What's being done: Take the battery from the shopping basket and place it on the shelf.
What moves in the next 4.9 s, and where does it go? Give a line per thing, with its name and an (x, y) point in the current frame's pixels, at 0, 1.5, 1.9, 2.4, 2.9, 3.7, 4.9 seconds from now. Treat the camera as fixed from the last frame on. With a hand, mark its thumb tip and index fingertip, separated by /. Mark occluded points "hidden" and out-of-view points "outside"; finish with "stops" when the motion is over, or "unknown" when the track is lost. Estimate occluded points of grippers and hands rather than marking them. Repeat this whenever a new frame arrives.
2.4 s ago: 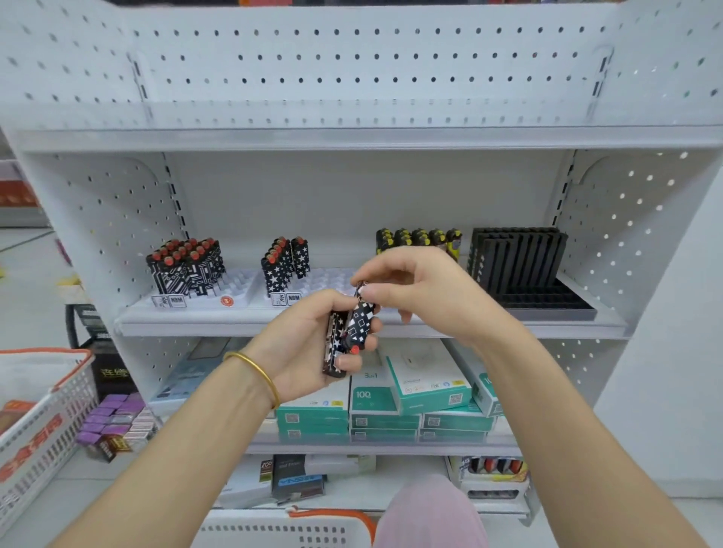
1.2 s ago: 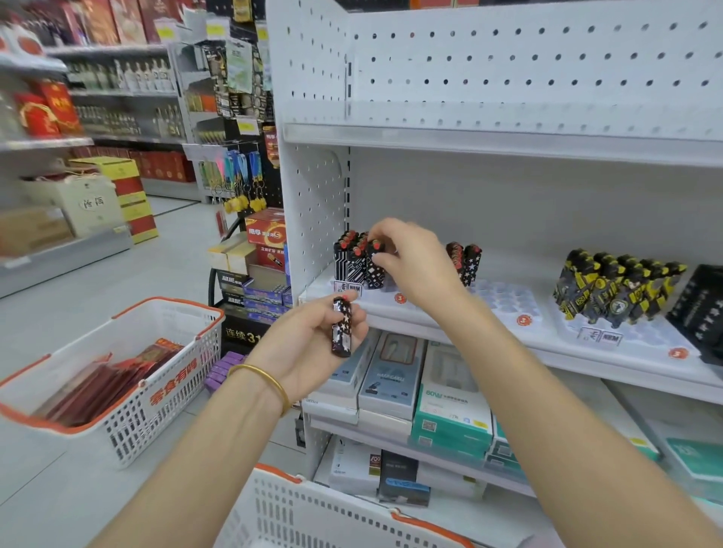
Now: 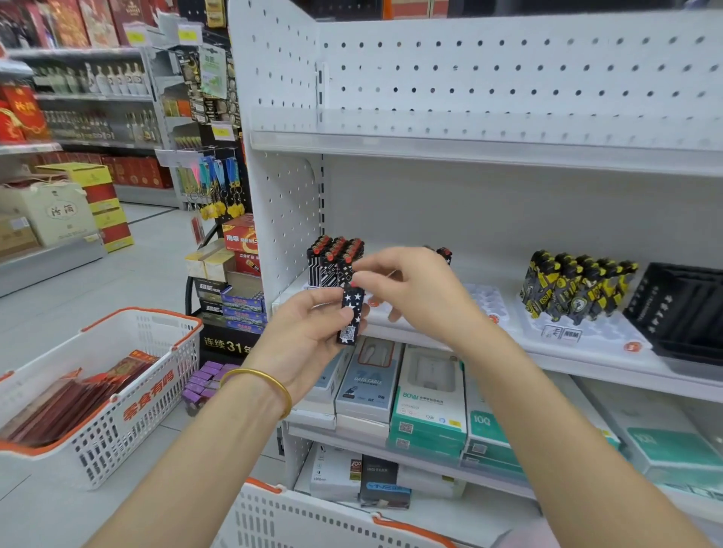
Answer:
black star-print lighter: (351, 314) (445, 267) (440, 272) hidden hidden hidden hidden
left hand: (350, 311)/(351, 290) (417, 302)/(432, 253) (416, 304)/(435, 255) (383, 451)/(402, 433) outside outside outside/(390, 537)
right hand: (355, 273)/(348, 263) (455, 256)/(447, 240) (453, 257)/(436, 246) (439, 446)/(420, 436) outside outside (386, 522)/(378, 521)

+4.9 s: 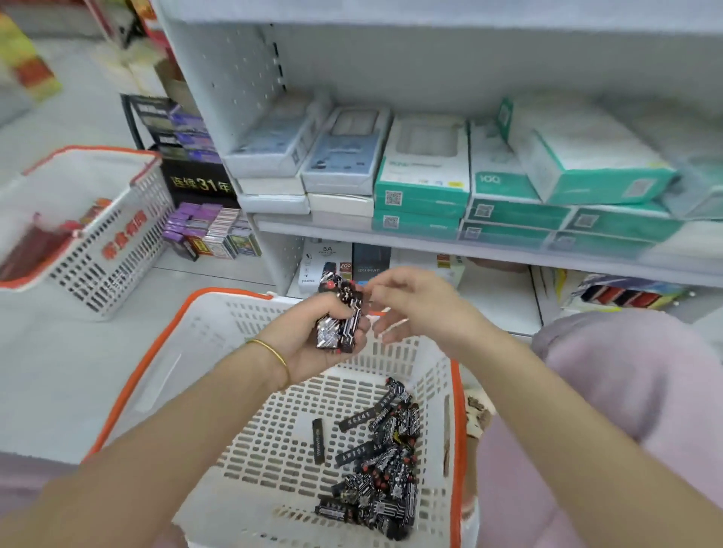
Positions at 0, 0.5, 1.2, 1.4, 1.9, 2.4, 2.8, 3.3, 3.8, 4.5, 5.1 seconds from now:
bunch of patterned lighters: (337, 319) (318, 282) (199, 108) (179, 103) (183, 106) (131, 74) (133, 85) (231, 29) outside outside outside
black-and-white striped lighter: (350, 325) (341, 292) outside outside outside hidden hidden hidden hidden hidden hidden
black star-print lighter: hidden hidden hidden hidden hidden (163, 42) (200, 77) (298, 14) outside outside hidden
left hand: (355, 319)/(372, 302) (345, 279)/(363, 268) (232, 110)/(256, 82) (206, 102)/(242, 75) (207, 112)/(247, 76) (138, 89)/(238, 37) (151, 70)/(240, 38) (292, 20)/(340, 2) outside outside outside
right hand: (368, 290)/(360, 292) (341, 274)/(344, 258) outside outside outside outside (226, 64)/(212, 44) (335, 6)/outside outside outside outside

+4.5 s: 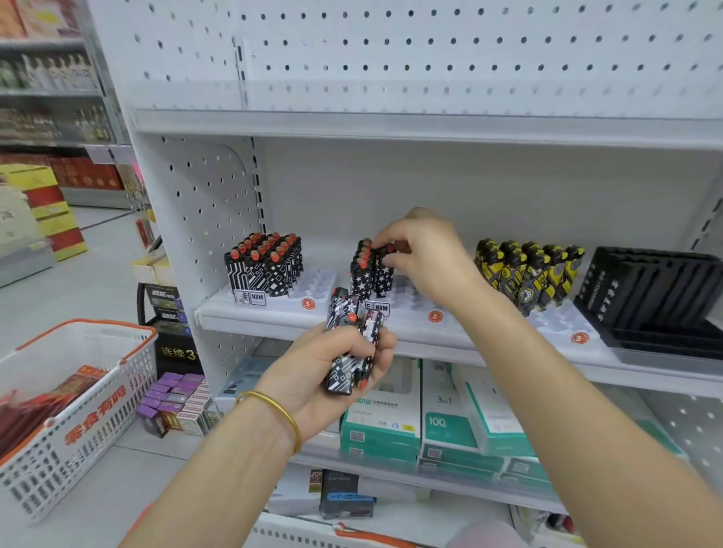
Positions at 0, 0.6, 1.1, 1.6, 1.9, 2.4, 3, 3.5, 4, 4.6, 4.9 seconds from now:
bunch of patterned lighters: (349, 341) (332, 338) (323, 319) (323, 330) (328, 333) (334, 334) (326, 321) (305, 319) (263, 306) (260, 309) hidden
black star-print lighter: hidden (362, 340) (375, 308) (388, 271) (384, 273) (380, 277) hidden hidden hidden hidden hidden
black-and-white patterned lighter: hidden hidden hidden hidden hidden hidden (363, 324) (339, 312) (311, 249) (305, 257) (309, 256)
left hand: (378, 349)/(390, 331) (372, 338)/(384, 316) (360, 314)/(353, 300) (367, 315)/(355, 319) (354, 306)/(361, 320) (331, 287)/(362, 316) (351, 321)/(366, 300) (336, 319)/(344, 303) (290, 330)/(297, 311) (289, 331)/(302, 300) (290, 326)/(300, 299)
right hand: (381, 254)/(369, 239) (368, 319)/(354, 303) (388, 326)/(338, 277) (396, 260)/(383, 242) (392, 255)/(375, 239) (397, 261)/(369, 237) (375, 311)/(360, 284) (351, 297)/(342, 278) (305, 225)/(316, 233) (311, 238)/(309, 235) (307, 216)/(295, 201)

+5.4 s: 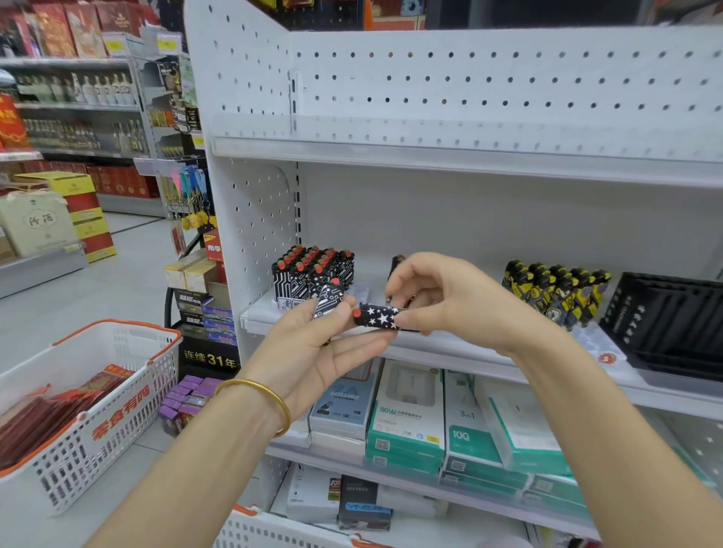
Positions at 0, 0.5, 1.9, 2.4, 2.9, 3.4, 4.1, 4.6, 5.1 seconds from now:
black star-print lighter: (378, 316) (444, 281) hidden hidden hidden hidden hidden hidden hidden
black-and-white geometric lighter: (328, 301) (361, 308) (361, 313) (357, 263) (345, 269) hidden hidden hidden hidden
left hand: (358, 303)/(365, 297) (388, 311)/(385, 308) (363, 305)/(386, 300) (332, 347)/(342, 309) (320, 361)/(343, 310) (324, 391)/(353, 350) outside outside outside
right hand: (395, 322)/(388, 300) (443, 274)/(446, 249) (380, 266)/(370, 273) (366, 247)/(350, 239) (357, 249)/(344, 239) (385, 294)/(360, 280) outside outside outside

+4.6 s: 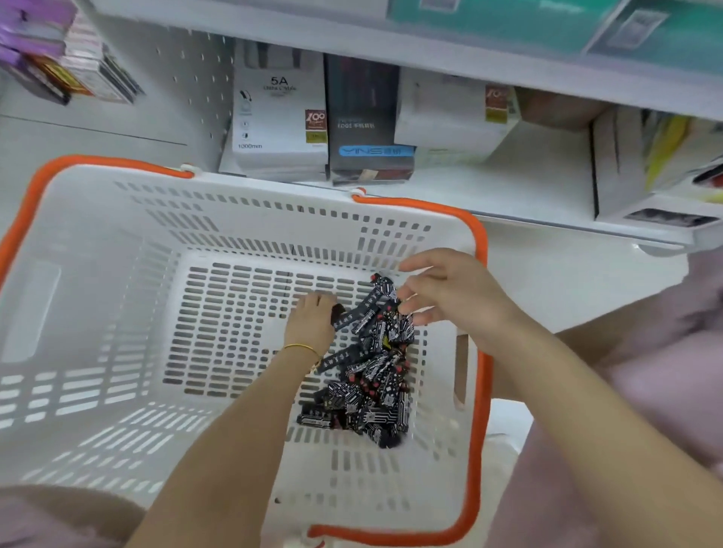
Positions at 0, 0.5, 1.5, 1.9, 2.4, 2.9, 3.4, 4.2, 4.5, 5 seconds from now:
bunch of mixed black lighters: hidden hidden (400, 308) (402, 312) (409, 312) (384, 317) (372, 269) outside hidden hidden
black-and-white striped lighter: hidden hidden hidden hidden hidden hidden (437, 263) outside hidden hidden
left hand: (326, 318)/(329, 291) (340, 319)/(333, 292) (418, 320)/(394, 294) (421, 329)/(405, 292) (420, 329)/(411, 285) (411, 309)/(406, 291) (408, 238)/(410, 193) unknown
right hand: (411, 280)/(399, 266) (416, 271)/(405, 261) (421, 263)/(411, 248) (420, 263)/(410, 248) (418, 262)/(407, 248) (429, 253)/(416, 240) (448, 255)/(445, 243) unknown

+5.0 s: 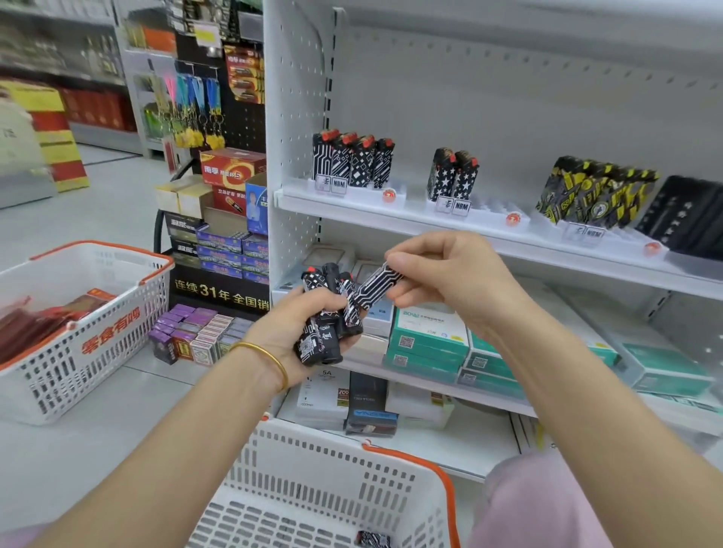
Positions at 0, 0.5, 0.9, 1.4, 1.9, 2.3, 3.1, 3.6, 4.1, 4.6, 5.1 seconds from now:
bunch of mixed black lighters: (322, 320) (333, 296) (349, 250) (350, 243) (359, 236) (346, 239) (361, 240) (480, 274) (671, 292) outside outside
black-and-white striped lighter: (374, 287) (401, 221) (383, 156) (383, 161) hidden hidden hidden hidden hidden hidden hidden
black-and-white patterned lighter: (350, 307) (366, 276) (381, 229) (383, 217) (397, 214) (392, 148) (391, 154) hidden hidden hidden hidden
black lighter with white lettering: hidden (349, 253) (361, 209) (363, 194) (372, 187) (368, 214) (387, 212) (523, 249) outside outside outside
left hand: (348, 301)/(353, 290) (366, 274)/(370, 261) (384, 224)/(381, 222) (383, 211)/(382, 209) (393, 203)/(390, 191) (379, 213)/(378, 199) (403, 211)/(398, 208) (536, 260)/(529, 243) outside/(722, 290) outside outside
right hand: (388, 263)/(384, 261) (412, 203)/(409, 189) (382, 130)/(378, 125) (407, 136)/(394, 131) (382, 187)/(388, 186) (392, 126)/(385, 122) (412, 115)/(391, 98) (520, 234)/(528, 215) outside outside outside

